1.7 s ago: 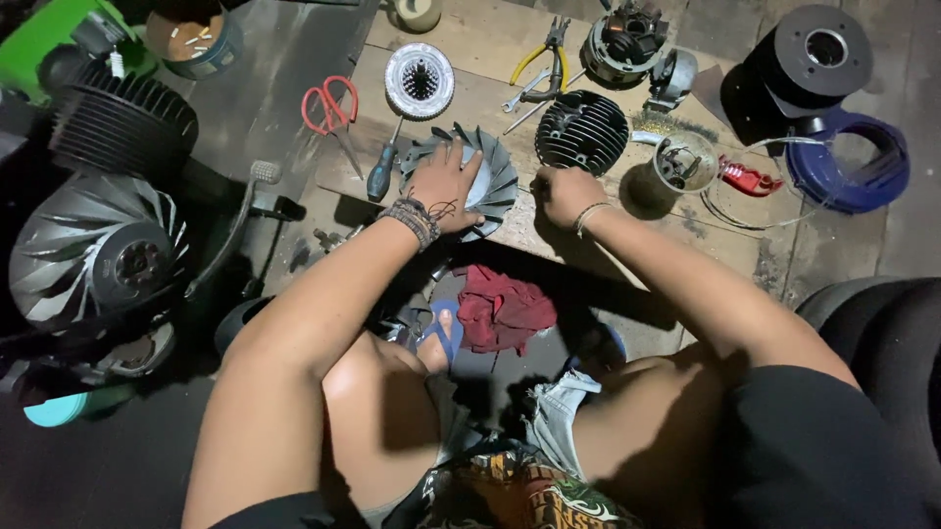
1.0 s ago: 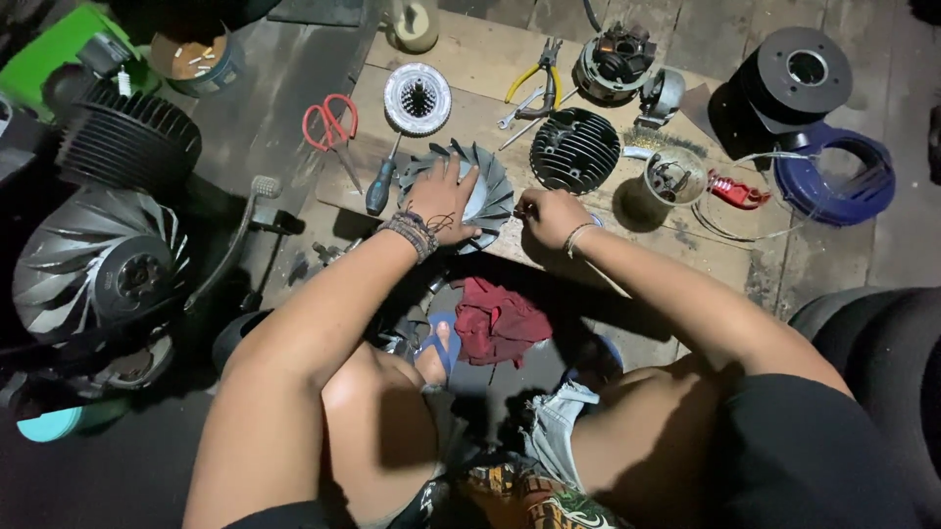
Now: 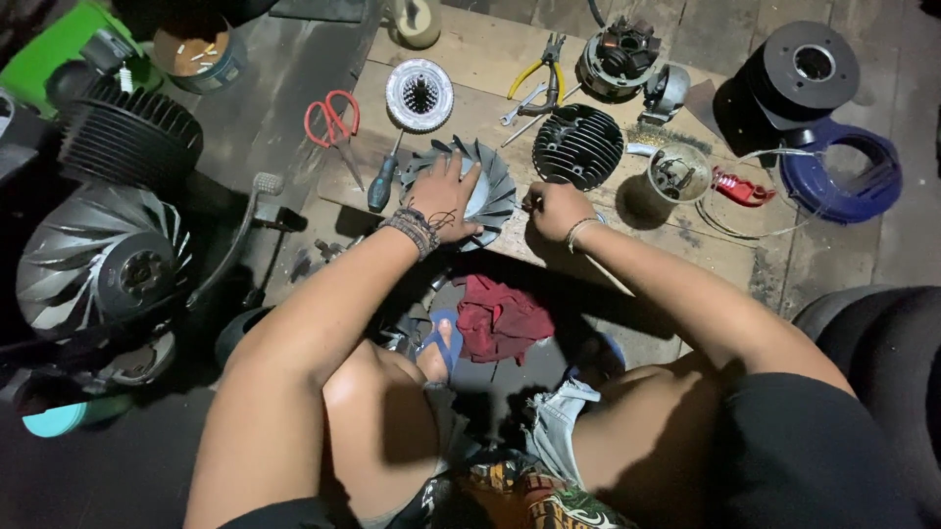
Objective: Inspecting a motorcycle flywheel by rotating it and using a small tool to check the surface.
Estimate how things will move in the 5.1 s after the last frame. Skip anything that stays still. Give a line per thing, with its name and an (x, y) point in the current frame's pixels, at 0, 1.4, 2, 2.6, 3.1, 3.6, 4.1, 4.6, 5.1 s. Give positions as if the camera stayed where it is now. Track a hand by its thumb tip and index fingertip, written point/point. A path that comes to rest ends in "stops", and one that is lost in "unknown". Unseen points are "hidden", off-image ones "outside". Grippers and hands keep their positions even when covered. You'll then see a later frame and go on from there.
left hand: (480, 229)/(474, 163) (480, 229)/(473, 163) (454, 253)/(485, 167) stops
right hand: (535, 212)/(528, 203) (540, 211)/(535, 199) (542, 224)/(535, 210) (533, 213)/(518, 193) (534, 214)/(518, 190) (531, 208)/(516, 190) (529, 213)/(520, 190) (525, 210)/(520, 190) (517, 186)/(512, 190)

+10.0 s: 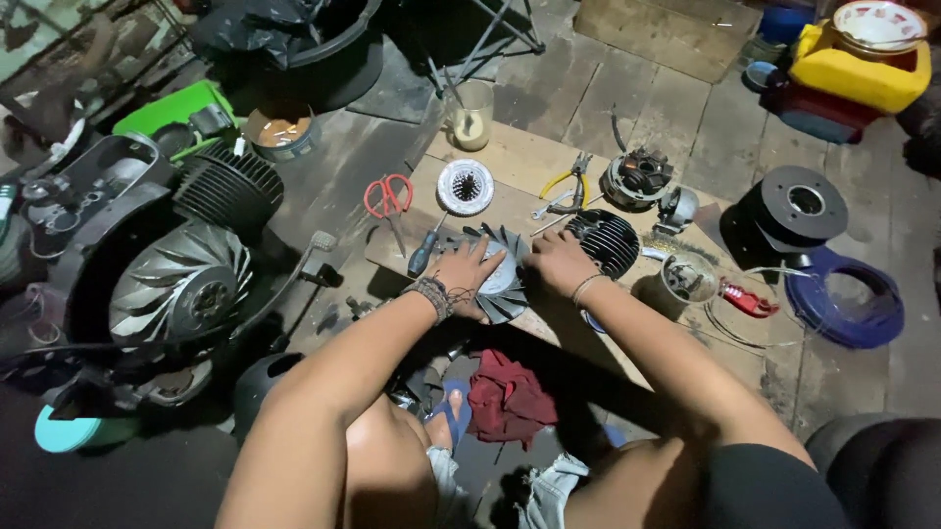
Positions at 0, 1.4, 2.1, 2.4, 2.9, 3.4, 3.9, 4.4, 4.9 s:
left hand: (482, 320)/(504, 248) (497, 310)/(497, 241) stops
right hand: (536, 258)/(535, 262) (550, 290)/(547, 285) (558, 287)/(554, 284) (553, 289)/(550, 285) (551, 293)/(549, 289) (554, 288)/(549, 287) stops

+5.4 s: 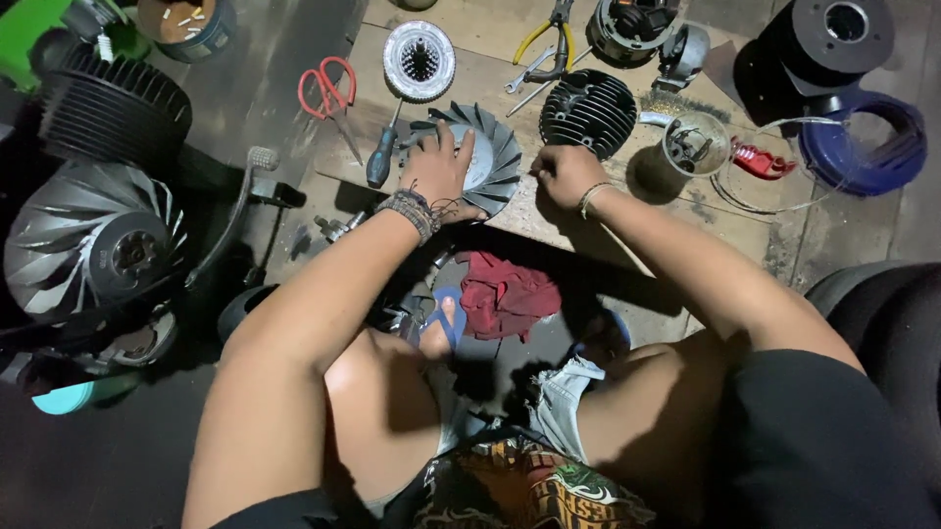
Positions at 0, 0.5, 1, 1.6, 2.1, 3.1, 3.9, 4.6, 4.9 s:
right hand: (540, 175)/(537, 173) (545, 175)/(542, 173) (547, 176)/(544, 173) (549, 182)/(547, 177) (557, 173)/(555, 171) (560, 188)/(558, 180) (542, 193)/(537, 171) (550, 178)/(541, 168) (551, 181)/(543, 164)

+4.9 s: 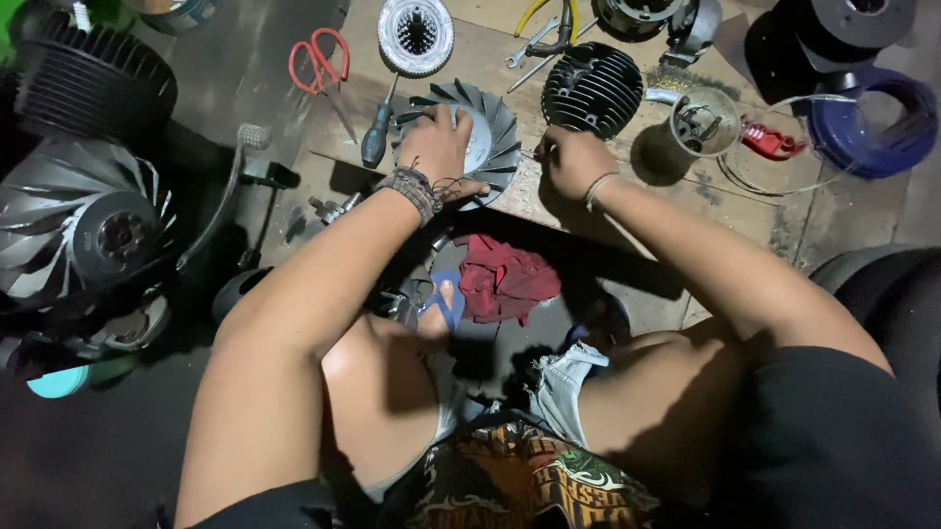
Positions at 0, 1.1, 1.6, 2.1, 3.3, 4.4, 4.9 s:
small thin metal tool: (532, 156) (532, 163) (527, 165) (528, 165) (527, 169) (541, 169) (551, 161)
left hand: (485, 184)/(457, 110) (480, 183)/(457, 111) (480, 186)/(458, 113) (479, 186)/(459, 113) (480, 186)/(458, 114) (475, 211)/(461, 108) (476, 208)/(461, 114)
right hand: (552, 162)/(545, 145) (545, 169)/(537, 164) (546, 166)/(540, 159) (542, 169)/(535, 161) (555, 174)/(545, 157) (554, 179)/(549, 166) (564, 169)/(557, 155)

